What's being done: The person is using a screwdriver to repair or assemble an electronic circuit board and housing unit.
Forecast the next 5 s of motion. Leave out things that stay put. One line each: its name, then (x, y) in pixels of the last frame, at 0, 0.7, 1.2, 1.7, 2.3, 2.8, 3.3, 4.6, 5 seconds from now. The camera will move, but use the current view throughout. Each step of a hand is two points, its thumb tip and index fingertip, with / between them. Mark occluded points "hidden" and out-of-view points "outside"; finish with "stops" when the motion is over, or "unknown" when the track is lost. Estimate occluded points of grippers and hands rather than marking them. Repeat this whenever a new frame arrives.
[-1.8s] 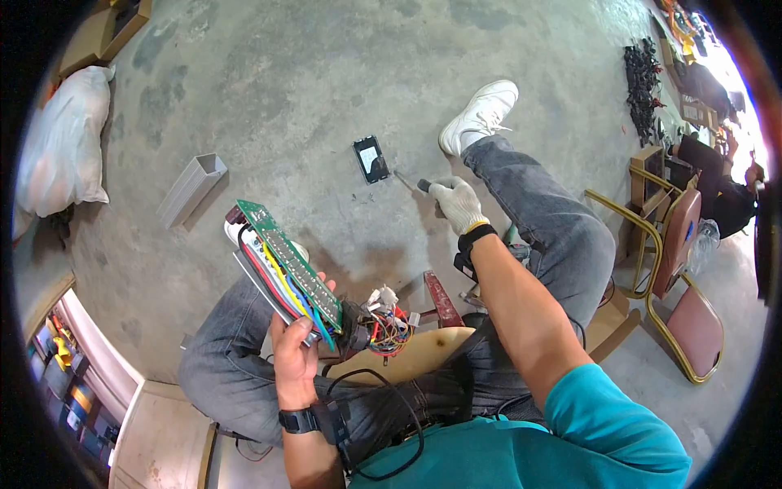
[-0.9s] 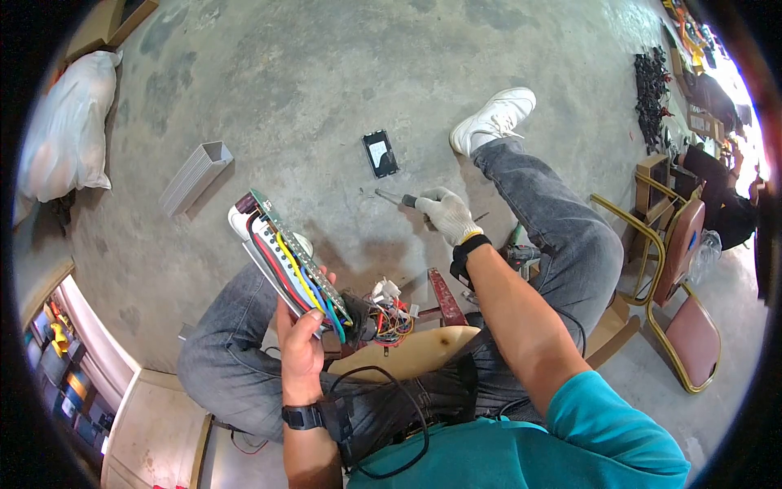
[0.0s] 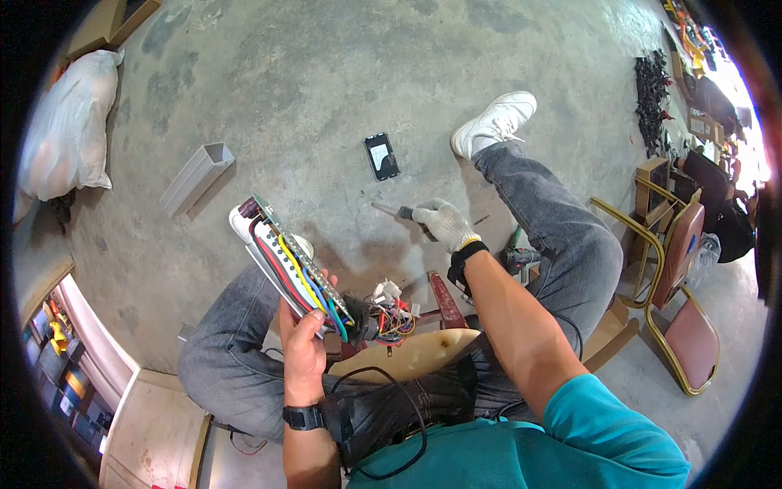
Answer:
green circuit board with heat sink and wires: (296, 271) (294, 272) (292, 272) (294, 271) (295, 271) (294, 271) (298, 269) (315, 273) (328, 272)
screwdriver with black and red handle: (406, 213) (400, 196) (401, 202) (386, 208) (399, 202) (399, 202) (422, 223) (422, 225) (405, 235)
left hand: (317, 315)/(301, 267) (315, 314)/(300, 269) (312, 312)/(299, 268) (312, 310)/(302, 269) (315, 313)/(298, 268) (314, 313)/(298, 270) (316, 312)/(300, 269) (336, 301)/(313, 283) (348, 308)/(304, 283)
right hand: (409, 213)/(413, 220) (404, 198)/(405, 209) (401, 203)/(407, 211) (391, 210)/(396, 216) (401, 206)/(405, 212) (407, 208)/(407, 211) (417, 227)/(423, 227) (423, 224)/(426, 223) (398, 220)/(389, 216)

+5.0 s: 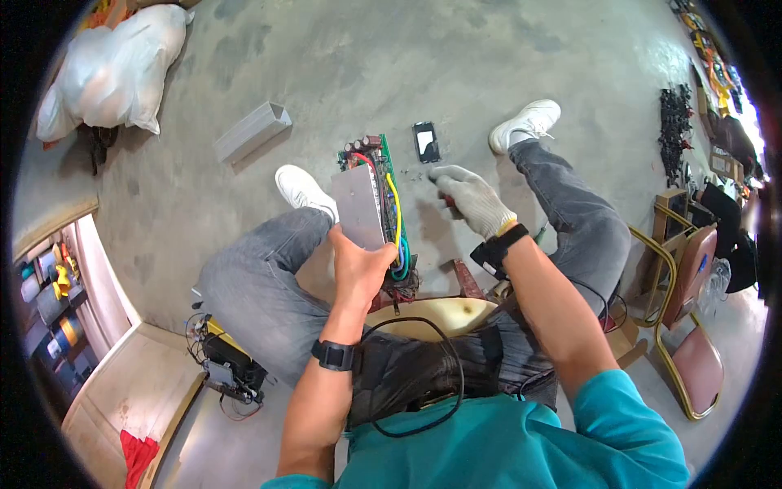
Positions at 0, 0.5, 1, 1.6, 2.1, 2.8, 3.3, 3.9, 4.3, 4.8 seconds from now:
green circuit board with heat sink and wires: (373, 213) (427, 257) (446, 262) (487, 249) (489, 267) (532, 270) (519, 254) (478, 212) (364, 121) (380, 70)
screwdriver with black and red handle: (445, 196) (474, 280) (494, 271) (515, 262) hidden hidden hidden hidden (416, 81) (433, 56)
left hand: (387, 245)/(347, 223) (427, 299)/(373, 245) (419, 294)/(392, 246) (444, 314)/(431, 271) (460, 341)/(438, 292) (479, 398)/(506, 341) (445, 379)/(460, 317) (431, 286)/(374, 213) (369, 128)/(339, 104) (389, 91)/(364, 82)
right hand: (441, 179)/(433, 179) (451, 304)/(432, 281) (472, 296)/(449, 277) (503, 236)/(482, 234) (503, 247)/(468, 248) (500, 278)/(474, 250) (507, 268)/(484, 233) (495, 235)/(486, 219) (388, 134)/(399, 118) (404, 95)/(420, 84)

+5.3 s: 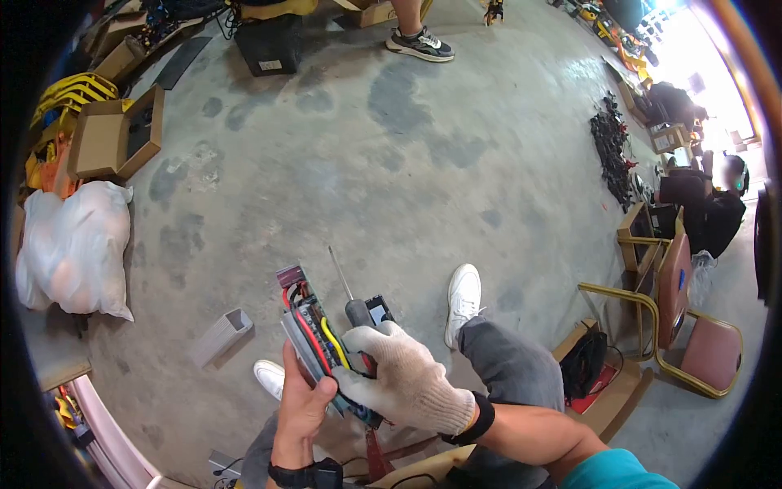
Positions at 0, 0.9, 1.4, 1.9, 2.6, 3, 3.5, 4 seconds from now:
green circuit board with heat sink and wires: (318, 340) (296, 343) (296, 344) (303, 339) (300, 330) (234, 351) (256, 357) (263, 365)
screwdriver with black and red handle: (357, 313) (333, 316) (334, 319) (332, 328) (342, 365) (363, 320) (376, 338) (432, 402)
left hand: (329, 381)/(305, 329) (302, 369)/(306, 343) (316, 363)/(299, 338) (324, 360)/(300, 341) (316, 366)/(291, 346) (215, 349)/(221, 342) (213, 352)/(214, 336) (198, 358)/(206, 339)
right hand: (339, 376)/(346, 347) (333, 371)/(325, 346) (328, 393)/(320, 353) (334, 389)/(332, 350) (321, 389)/(323, 356) (369, 336)/(367, 295) (380, 348)/(376, 319) (435, 405)/(436, 397)

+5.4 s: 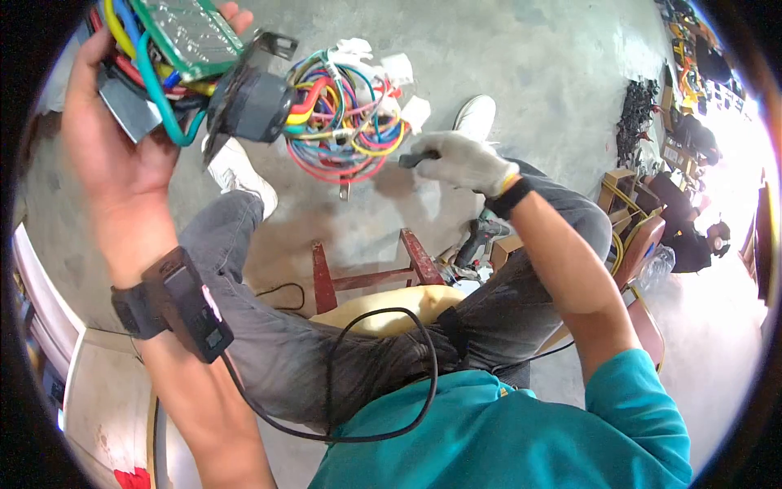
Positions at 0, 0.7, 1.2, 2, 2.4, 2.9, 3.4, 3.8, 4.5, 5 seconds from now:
green circuit board with heat sink and wires: (177, 49) (174, 69) (252, 469) outside (328, 465) (326, 436) (349, 449) (343, 439) (356, 417) (367, 402)
screwdriver with black and red handle: (412, 160) (496, 75) (536, 207) (542, 232) (537, 271) (516, 352) (506, 354) (508, 356) (502, 366) (509, 383)
left hand: (114, 20)/outside (95, 85)/(212, 25) outside/(219, 406) outside/(332, 440) outside/(318, 400) outside/(318, 358) outside/(353, 380) (331, 488)/(353, 373) (357, 473)/(354, 352) (365, 446)/(379, 355)
right hand: (416, 169)/(412, 158) (526, 96)/(510, 68) (554, 229)/(534, 192) (556, 259)/(538, 213) (553, 290)/(534, 254) (540, 367)/(516, 336) (533, 366)/(508, 341) (534, 369)/(514, 340) (524, 377)/(518, 349) (523, 382)/(529, 379)

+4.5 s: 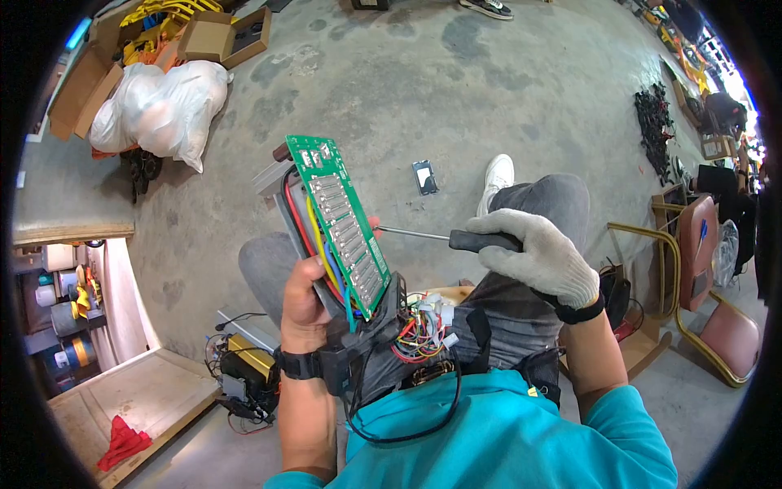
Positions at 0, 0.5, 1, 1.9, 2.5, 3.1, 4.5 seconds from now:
green circuit board with heat sink and wires: (332, 232) (344, 231) (346, 233) (352, 234) (350, 231) (352, 226) (359, 232)
screwdriver with black and red handle: (461, 241) (461, 241) (457, 241) (452, 239) (454, 217) (470, 247) (397, 283)
left hand: (313, 263)/(346, 210) (331, 262)/(363, 221) (335, 262)/(365, 225) (341, 257)/(366, 225) (345, 253)/(363, 226) (354, 236)/(350, 227) (369, 246)/(354, 234)
right hand: (491, 255)/(474, 229) (491, 260)/(475, 231) (486, 258)/(470, 232) (480, 258)/(479, 218) (476, 229)/(486, 198) (515, 253)/(519, 211) (440, 316)/(413, 285)

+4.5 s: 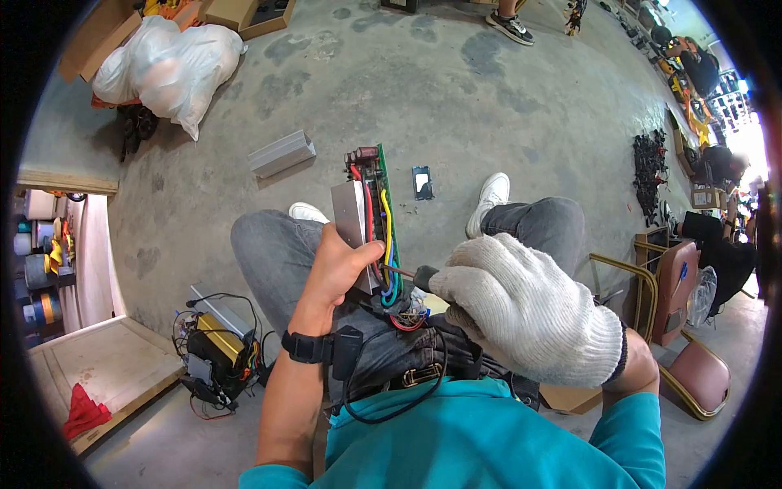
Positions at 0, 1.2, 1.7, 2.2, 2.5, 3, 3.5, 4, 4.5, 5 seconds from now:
green circuit board with heat sink and wires: (367, 224) (370, 223) (365, 221) (362, 220) (363, 213) (365, 197) (368, 200) (376, 208) (379, 211) (383, 215)
screwdriver with black and red handle: (425, 278) (419, 280) (414, 277) (422, 271) (418, 260) (400, 228) (403, 232) (410, 238) (411, 242) (421, 242)
left hand: (377, 240)/(359, 226) (377, 243)/(366, 229) (374, 241)/(362, 226) (368, 237)/(369, 227) (370, 231)/(366, 220) (370, 205)/(361, 200) (371, 210)/(366, 206) (377, 219)/(374, 215) (377, 223)/(375, 221) (383, 224)/(384, 224)
right hand: (463, 315)/(444, 281) (457, 326)/(440, 297) (451, 321)/(429, 283) (448, 295)/(444, 253) (456, 293)/(443, 246) (421, 254)/(416, 206) (421, 258)/(425, 212) (421, 257)/(427, 222) (415, 271)/(417, 230) (443, 265)/(445, 225)

